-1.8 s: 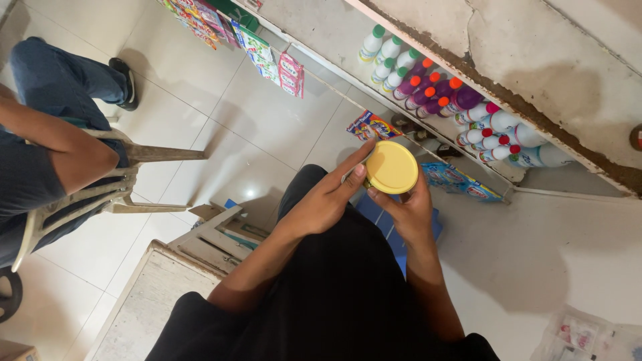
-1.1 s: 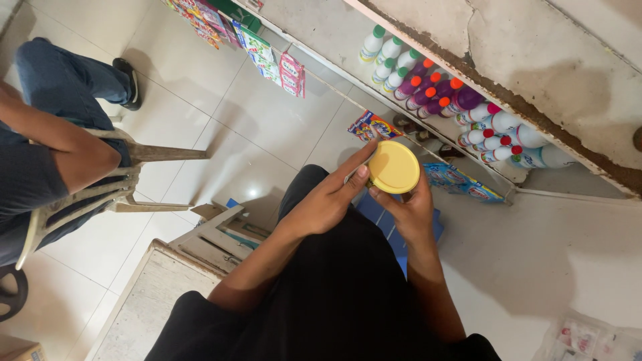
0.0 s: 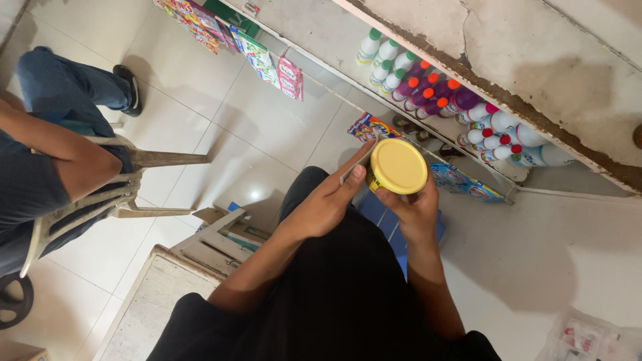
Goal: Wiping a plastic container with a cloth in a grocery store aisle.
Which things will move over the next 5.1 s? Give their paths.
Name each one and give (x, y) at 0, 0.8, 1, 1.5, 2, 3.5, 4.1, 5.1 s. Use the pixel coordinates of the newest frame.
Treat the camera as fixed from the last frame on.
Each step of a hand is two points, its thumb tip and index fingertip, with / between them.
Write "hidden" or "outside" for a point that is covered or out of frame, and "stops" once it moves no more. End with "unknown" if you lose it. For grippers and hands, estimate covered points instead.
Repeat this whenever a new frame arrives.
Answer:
yellow-lidded plastic tub: (397, 167) (394, 174) (385, 184) (384, 178) (386, 179) (396, 168) (393, 171) (392, 180)
right hand: (375, 196)/(404, 159) (367, 203)/(398, 161) (359, 219)/(387, 168) (352, 207)/(384, 167) (357, 209)/(391, 160) (367, 196)/(400, 152) (363, 200)/(393, 158) (357, 208)/(402, 158)

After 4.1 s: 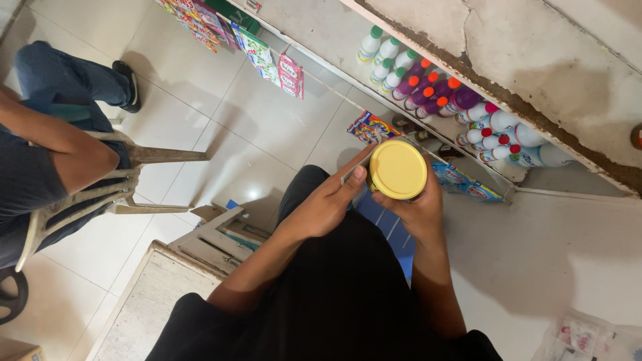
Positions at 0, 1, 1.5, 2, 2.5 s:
yellow-lidded plastic tub: (397, 170) (395, 180) (374, 193) (370, 167) (425, 159)
teal and grey cloth: (357, 167) (362, 167) (354, 165) (338, 163) (384, 167)
left hand: (362, 169)/(375, 147) (365, 171)/(380, 149) (358, 164)/(374, 142) (342, 155)/(350, 121) (391, 173)/(403, 132)
right hand: (367, 199)/(397, 158) (360, 207)/(405, 158) (343, 222)/(380, 163) (344, 208)/(375, 161) (384, 175)/(452, 150)

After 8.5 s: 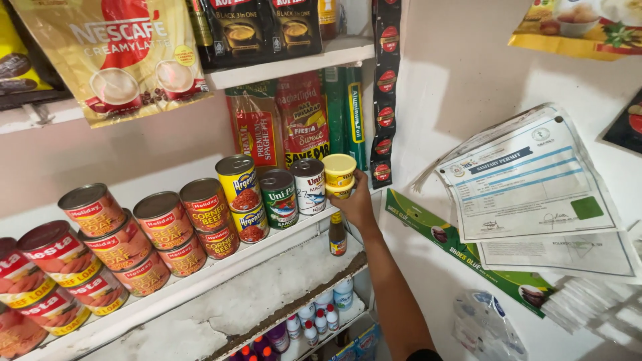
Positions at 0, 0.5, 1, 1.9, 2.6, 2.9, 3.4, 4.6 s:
yellow-lidded plastic tub: (340, 172) (348, 176) (366, 157) hidden hidden hidden hidden hidden
right hand: (328, 198)/(354, 171) (334, 205)/(369, 170) (281, 345)/(292, 296) outside outside outside outside outside

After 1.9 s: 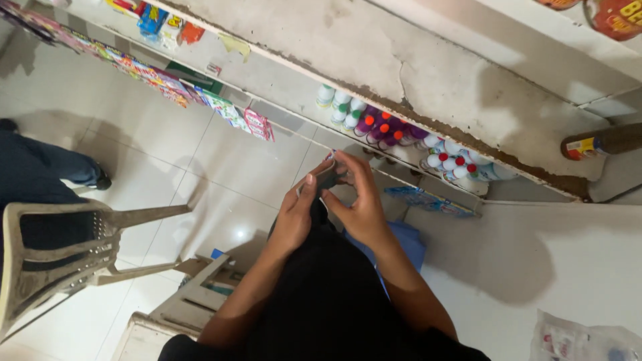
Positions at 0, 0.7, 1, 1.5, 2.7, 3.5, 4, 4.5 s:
teal and grey cloth: (322, 180) (255, 161) (242, 152) (154, 224) outside outside outside outside
left hand: (312, 175)/(330, 161) (238, 153)/(267, 142) (223, 142)/(255, 140) (131, 221)/(154, 217) outside outside outside outside
right hand: (318, 193)/(337, 150) (267, 171)/(283, 131) (254, 166)/(270, 131) (170, 213)/(154, 189) outside outside outside outside

